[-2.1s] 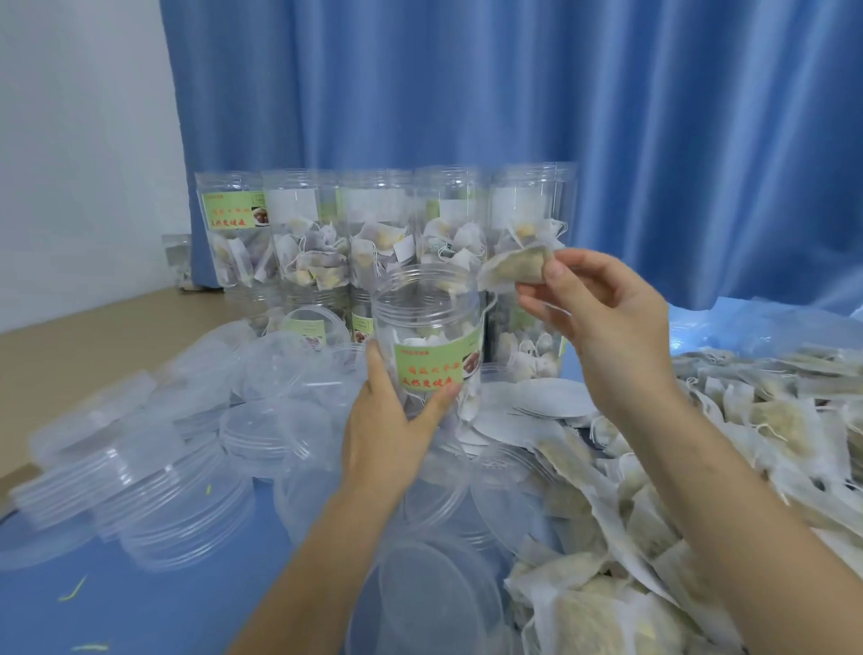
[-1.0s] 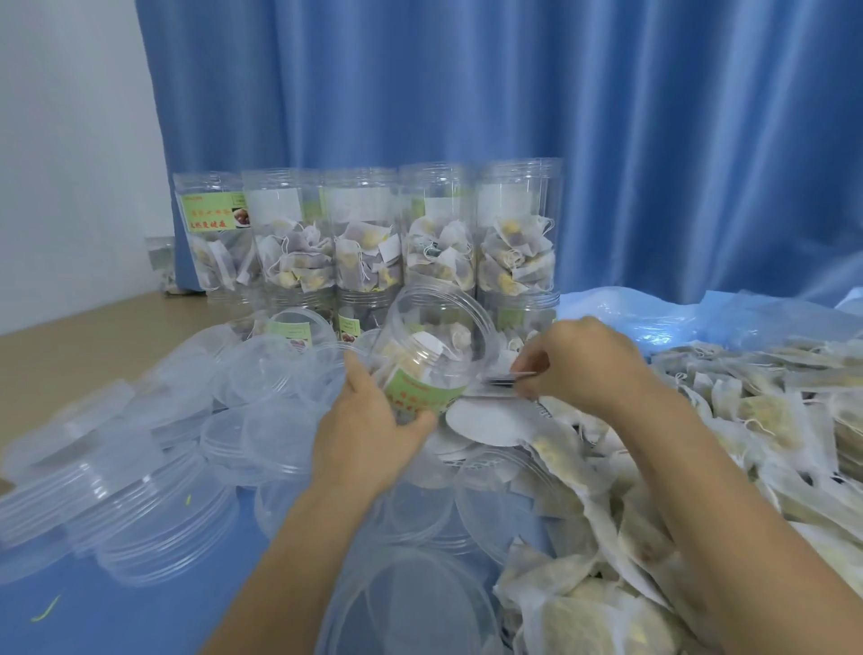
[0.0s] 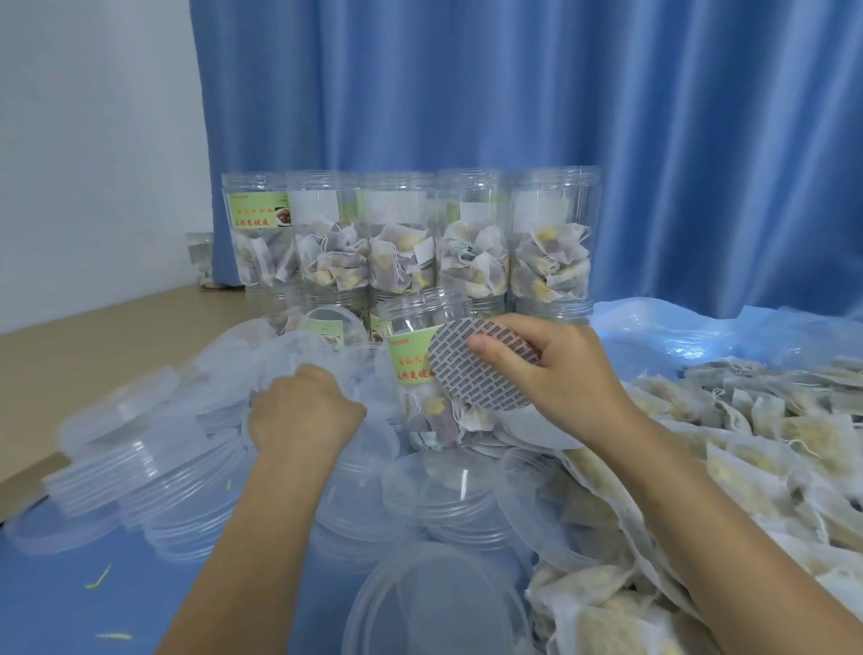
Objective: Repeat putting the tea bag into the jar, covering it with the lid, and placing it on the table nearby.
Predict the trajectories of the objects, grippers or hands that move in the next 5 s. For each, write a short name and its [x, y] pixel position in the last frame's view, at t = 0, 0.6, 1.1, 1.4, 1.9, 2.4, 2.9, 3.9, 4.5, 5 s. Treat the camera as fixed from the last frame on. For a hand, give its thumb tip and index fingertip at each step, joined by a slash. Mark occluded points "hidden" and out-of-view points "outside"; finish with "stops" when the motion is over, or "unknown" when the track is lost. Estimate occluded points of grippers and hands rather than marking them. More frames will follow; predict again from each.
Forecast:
clear plastic jar with green label: [429, 371] [429, 371] [429, 371] [429, 371] [445, 371] [451, 310] [478, 354] [465, 359] [484, 358] [508, 321]
round printed seal liner: [481, 363] [462, 350] [464, 327] [515, 307] [522, 318] [540, 293] [547, 338] [522, 350] [528, 333] [522, 269]
clear plastic lid: [286, 419] [426, 332] [464, 324] [513, 307] [518, 319] [536, 294] [541, 339] [516, 351] [522, 335] [517, 276]
left hand: [349, 406]/[304, 393] [391, 312]/[396, 304] [458, 305]/[434, 283] [408, 324]/[367, 303] [493, 409]/[421, 349] [441, 387]/[422, 257] [452, 426]/[473, 288] [437, 418]/[450, 302] [480, 434]/[474, 294] [524, 412]/[460, 285]
right hand: [471, 341]/[463, 340] [488, 311]/[464, 312] [432, 388]/[472, 256] [482, 324]/[530, 271] [515, 294]/[492, 297] [528, 323]/[542, 230] [555, 415]/[519, 273] [531, 413]/[490, 305] [473, 372]/[484, 258] [483, 335]/[535, 233]

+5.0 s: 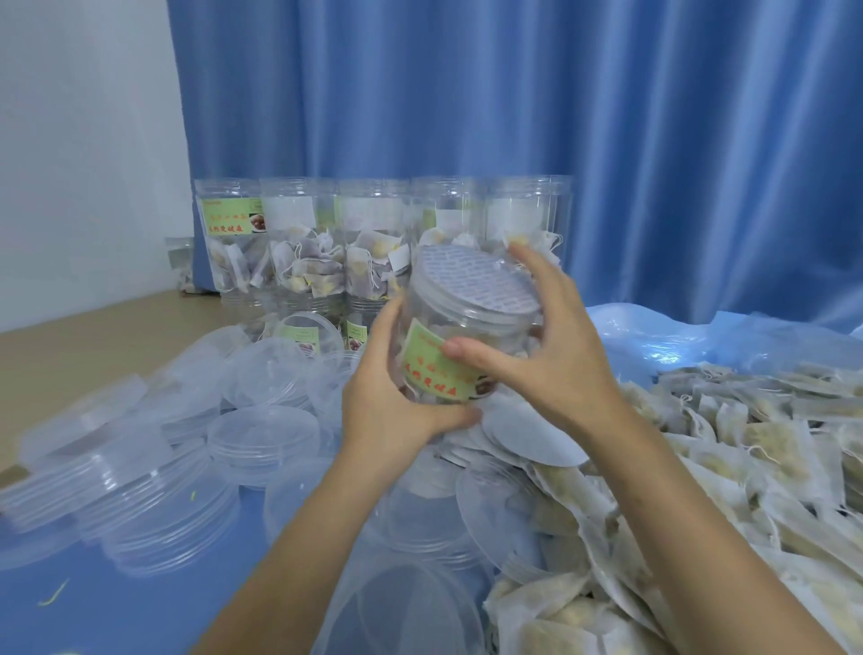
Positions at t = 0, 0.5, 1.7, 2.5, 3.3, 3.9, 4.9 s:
clear plastic jar with green label: [461, 331] [125, 233] [59, 302] hidden hidden hidden hidden
clear plastic jar with green label: [526, 227] [526, 227] [526, 227] [526, 227] [519, 232] [523, 238] [394, 380]
round printed seal liner: [476, 280] [219, 177] hidden hidden hidden hidden hidden
clear plastic lid: [476, 285] [221, 183] [106, 261] hidden hidden hidden hidden
left hand: [487, 420]/[422, 293] [262, 364]/[220, 228] outside [49, 305]/[54, 273] [498, 252]/[495, 235] [502, 274]/[466, 235] [411, 404]/[362, 354]
right hand: [440, 345]/[496, 243] [183, 286]/[267, 161] [111, 290]/[98, 258] outside/[14, 241] [491, 214]/[518, 142] [517, 231]/[542, 176] [384, 375]/[416, 288]

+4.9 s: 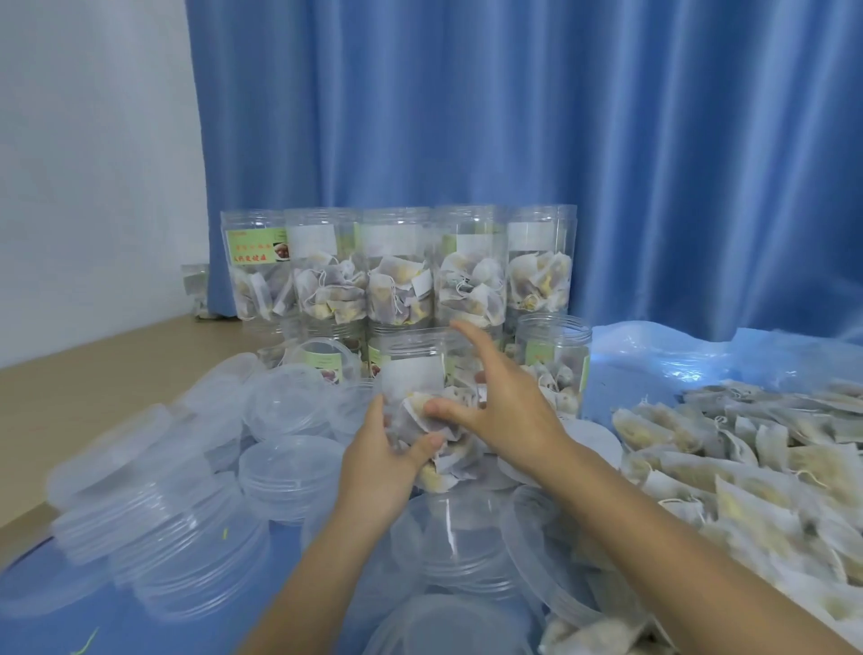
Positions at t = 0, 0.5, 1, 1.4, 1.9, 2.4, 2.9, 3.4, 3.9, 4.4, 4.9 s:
clear plastic jar with green label: [423, 408] [440, 403] [429, 408] [426, 409] [425, 408] [428, 408] [446, 402] [426, 395] stops
round printed seal liner: hidden hidden hidden hidden hidden [525, 431] [530, 444] [461, 436] [463, 428] [444, 386] [452, 372]
clear plastic lid: hidden hidden hidden hidden hidden hidden hidden hidden [424, 506] [438, 385] [452, 369]
left hand: [445, 433]/[391, 383] [440, 444]/[390, 382] [448, 444]/[388, 388] [452, 447]/[385, 383] [441, 442]/[379, 386] [452, 434]/[382, 376] [449, 438]/[386, 368] [417, 447]/[396, 458] [431, 446]/[437, 453] [398, 333]/[415, 329] [416, 328]/[410, 323]
right hand: [418, 405]/[448, 317] [503, 477]/[527, 426] [485, 427]/[525, 415] [589, 523]/[541, 477] [493, 410]/[485, 378] [437, 331]/[425, 318] [500, 413]/[507, 424] [436, 412]/[426, 404] [441, 388]/[438, 385] [473, 343]/[450, 348] [441, 396]/[460, 291]

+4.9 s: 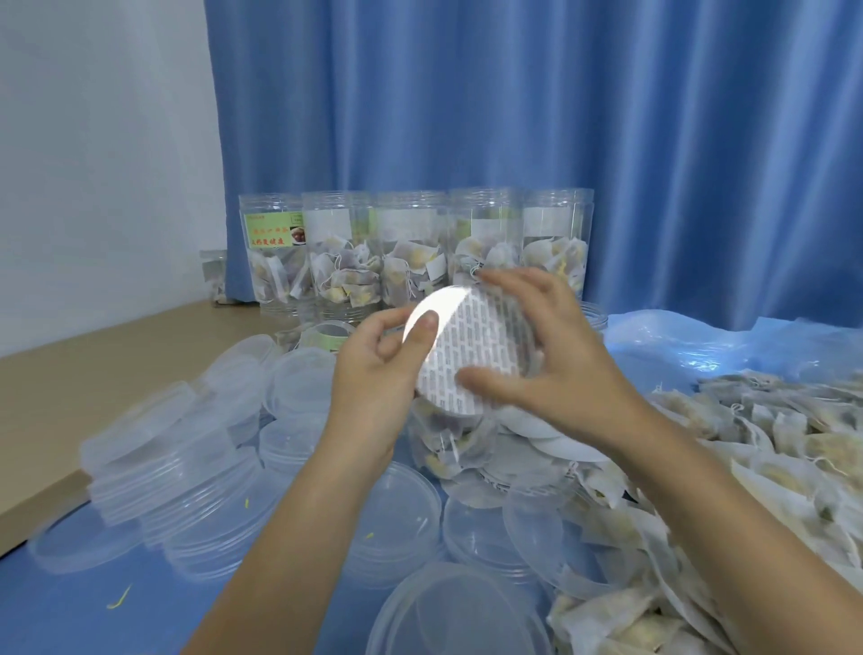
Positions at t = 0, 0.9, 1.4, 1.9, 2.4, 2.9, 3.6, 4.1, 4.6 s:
clear plastic jar with green label: [452, 425] [460, 383] [477, 356] [474, 338] [423, 322] [138, 304] [81, 405] [184, 360] [217, 352]
round printed seal liner: [467, 348] [441, 304] [508, 337] [503, 306] [416, 220] outside outside [72, 286] [106, 266]
clear plastic lid: [467, 348] [466, 311] [519, 343] [502, 318] [431, 254] [192, 239] [97, 336] [189, 310] [220, 312]
left hand: [431, 307]/[426, 303] [481, 417]/[425, 338] [473, 422]/[429, 298] [475, 400]/[430, 286] [460, 356]/[374, 270] [57, 352]/[7, 261] [1, 413]/outside [123, 354]/[100, 327] [139, 348]/[134, 331]
right hand: [455, 374]/[475, 271] [419, 328]/[419, 267] [527, 412]/[450, 310] [469, 375]/[463, 239] [415, 316]/[478, 181] outside/[93, 177] outside/[7, 310] [79, 331]/[129, 283] [115, 313]/[119, 282]

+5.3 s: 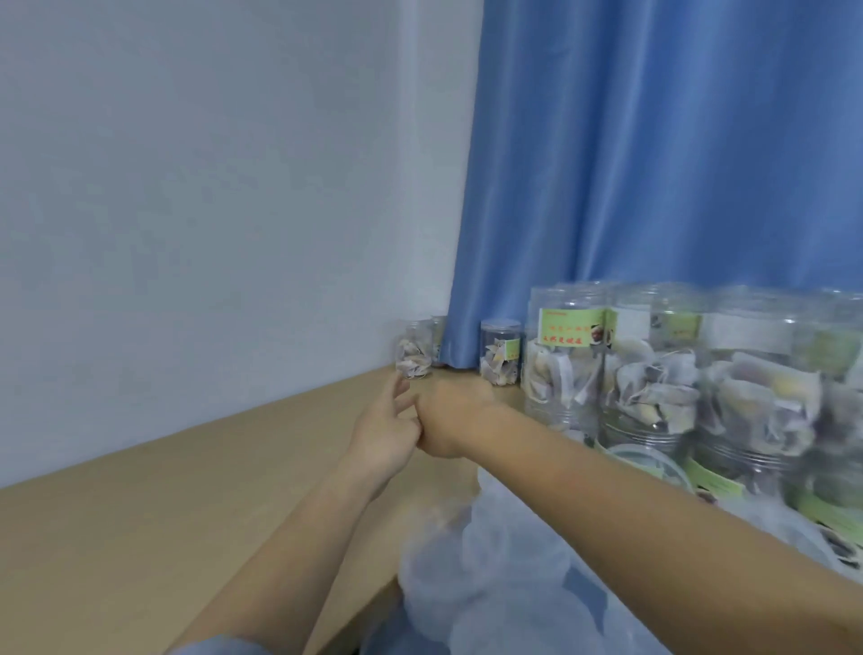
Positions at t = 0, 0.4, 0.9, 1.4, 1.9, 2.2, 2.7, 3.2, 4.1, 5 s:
left hand: [411, 423]/[403, 369] [697, 419]/[745, 409] outside outside outside outside outside/[862, 540] outside outside/[827, 560] outside/[821, 583]
right hand: [416, 416]/[418, 409] [703, 470]/[652, 398] outside outside outside outside outside outside outside outside

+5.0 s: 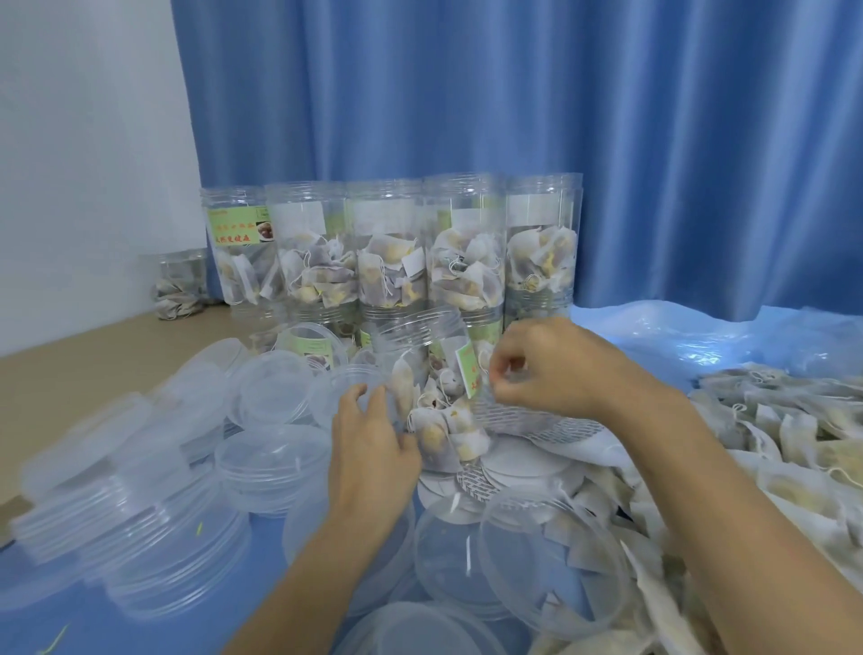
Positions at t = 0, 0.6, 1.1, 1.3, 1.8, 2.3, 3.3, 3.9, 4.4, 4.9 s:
clear plastic jar with green label: [434, 389] [436, 409] [436, 409] [436, 409] [436, 409] [413, 396] [413, 329] [410, 339] [417, 367] [413, 354]
round printed seal liner: [519, 412] [451, 302] [408, 337] [424, 334] [415, 304] [398, 322] [515, 295] [505, 330] [495, 354] [507, 349]
clear plastic lid: hidden [301, 337] [406, 337] [425, 334] [417, 307] [400, 326] [512, 296] [502, 330] [491, 355] [504, 349]
left hand: [397, 427]/[383, 381] [287, 298]/[304, 312] [342, 295]/[373, 296] [367, 289]/[392, 303] [351, 328]/[354, 327] [402, 391]/[377, 351] [362, 310]/[395, 309] [357, 316]/[383, 324] [360, 330]/[388, 354] [358, 337]/[370, 325]
right hand: [494, 379]/[492, 385] [490, 269]/[486, 263] [458, 275]/[421, 302] [401, 359]/[427, 248] [380, 347]/[391, 261] [371, 360]/[369, 308] [518, 294]/[513, 216] [504, 389]/[488, 269] [501, 427]/[456, 300] [495, 313]/[487, 285]

